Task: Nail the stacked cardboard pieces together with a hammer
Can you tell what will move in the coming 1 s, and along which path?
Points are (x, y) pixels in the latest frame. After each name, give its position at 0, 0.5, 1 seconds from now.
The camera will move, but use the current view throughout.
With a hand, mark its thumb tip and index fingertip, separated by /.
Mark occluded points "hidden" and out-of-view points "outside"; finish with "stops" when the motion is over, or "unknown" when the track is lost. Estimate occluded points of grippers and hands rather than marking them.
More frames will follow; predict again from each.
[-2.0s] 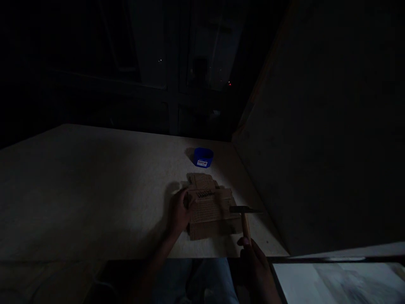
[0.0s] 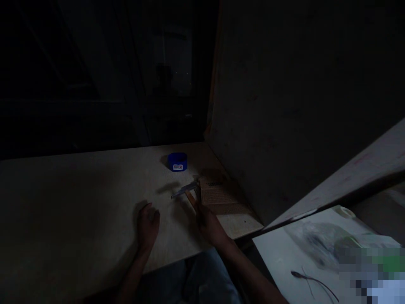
wooden-handled hammer: (193, 202) (187, 196) (191, 194)
right hand: (200, 219)/(193, 204) (183, 201)/(183, 193) (191, 198)/(190, 190)

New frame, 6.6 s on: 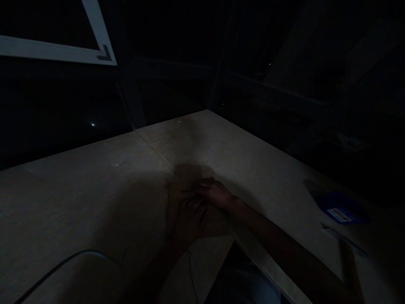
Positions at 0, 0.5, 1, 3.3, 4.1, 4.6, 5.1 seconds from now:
bunch of small dark nails: (189, 191) (194, 185) (206, 169) (206, 169) (207, 173) (207, 170) (205, 169)
right hand: (198, 196)/(193, 194) (199, 183)/(194, 183) (211, 166)/(208, 165) (209, 162)/(204, 162) (191, 193)/(181, 192) (209, 165)/(211, 166) (229, 185)/(229, 185)

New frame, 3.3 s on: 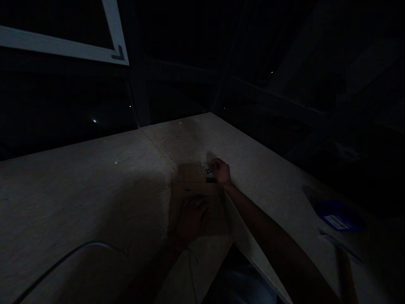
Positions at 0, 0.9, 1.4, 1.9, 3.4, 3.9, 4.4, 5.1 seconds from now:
stacked brown cardboard pieces: (199, 203) (199, 203) (199, 203) (199, 203) (267, 246) (306, 255) (319, 262) (257, 229)
left hand: (207, 210)/(212, 204) (207, 210)/(211, 205) (206, 210)/(211, 204) (206, 210)/(211, 205) (247, 223)/(236, 214) (290, 237)/(284, 217) (289, 252)/(272, 229) (237, 227)/(228, 211)
right hand: (211, 163)/(206, 163) (193, 192)/(183, 190) (211, 166)/(213, 167) (231, 186)/(230, 186) (313, 268)/(295, 254) (345, 287)/(336, 286) outside (291, 259)/(283, 240)

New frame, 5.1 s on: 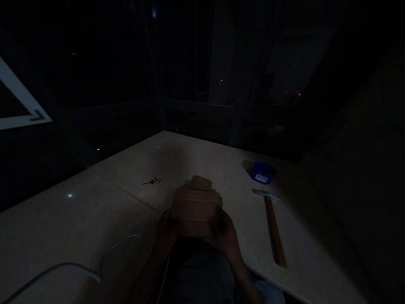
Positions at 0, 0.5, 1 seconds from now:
stacked brown cardboard pieces: (196, 210) (147, 219) (147, 219)
left hand: (177, 216)/(174, 207) (118, 227)/(110, 221) (174, 235)/(175, 220)
right hand: (212, 219)/(214, 209) (180, 225)/(184, 211) (265, 221)/(265, 219)

